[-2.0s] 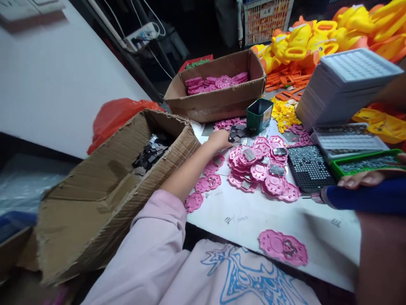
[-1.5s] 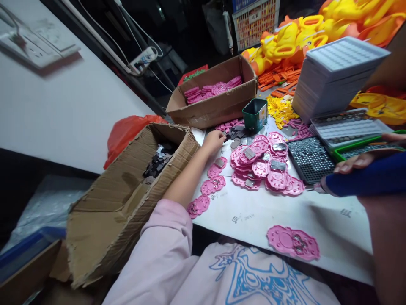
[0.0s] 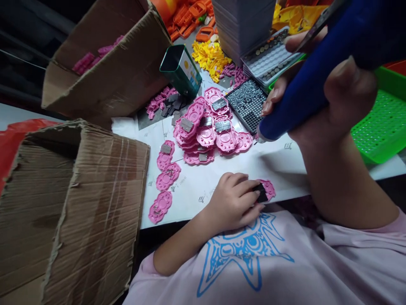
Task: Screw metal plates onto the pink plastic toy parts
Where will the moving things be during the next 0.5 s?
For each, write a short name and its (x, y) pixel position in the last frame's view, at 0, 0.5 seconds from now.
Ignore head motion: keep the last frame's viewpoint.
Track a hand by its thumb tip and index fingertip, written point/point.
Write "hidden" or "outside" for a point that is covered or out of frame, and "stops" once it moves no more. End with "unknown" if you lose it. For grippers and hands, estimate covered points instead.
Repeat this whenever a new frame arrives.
pink plastic toy part: (261, 191) (251, 175)
black metal plate: (260, 192) (252, 174)
left hand: (260, 205)/(258, 198) (254, 185)/(253, 183)

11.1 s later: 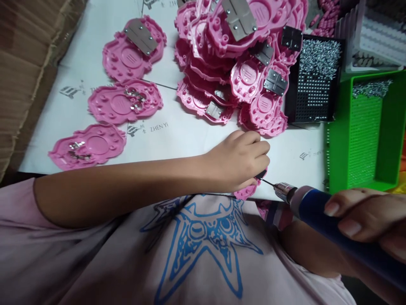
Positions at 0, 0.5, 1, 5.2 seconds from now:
blue electric screwdriver: hidden (363, 215) outside hidden
pink plastic toy part: (248, 184) (249, 185) (252, 178) (266, 162)
black metal plate: (261, 175) (261, 174) (253, 161) (272, 164)
left hand: (258, 177)/(259, 166) (257, 180)/(259, 166) (259, 199)/(267, 166) (255, 171)/(272, 165)

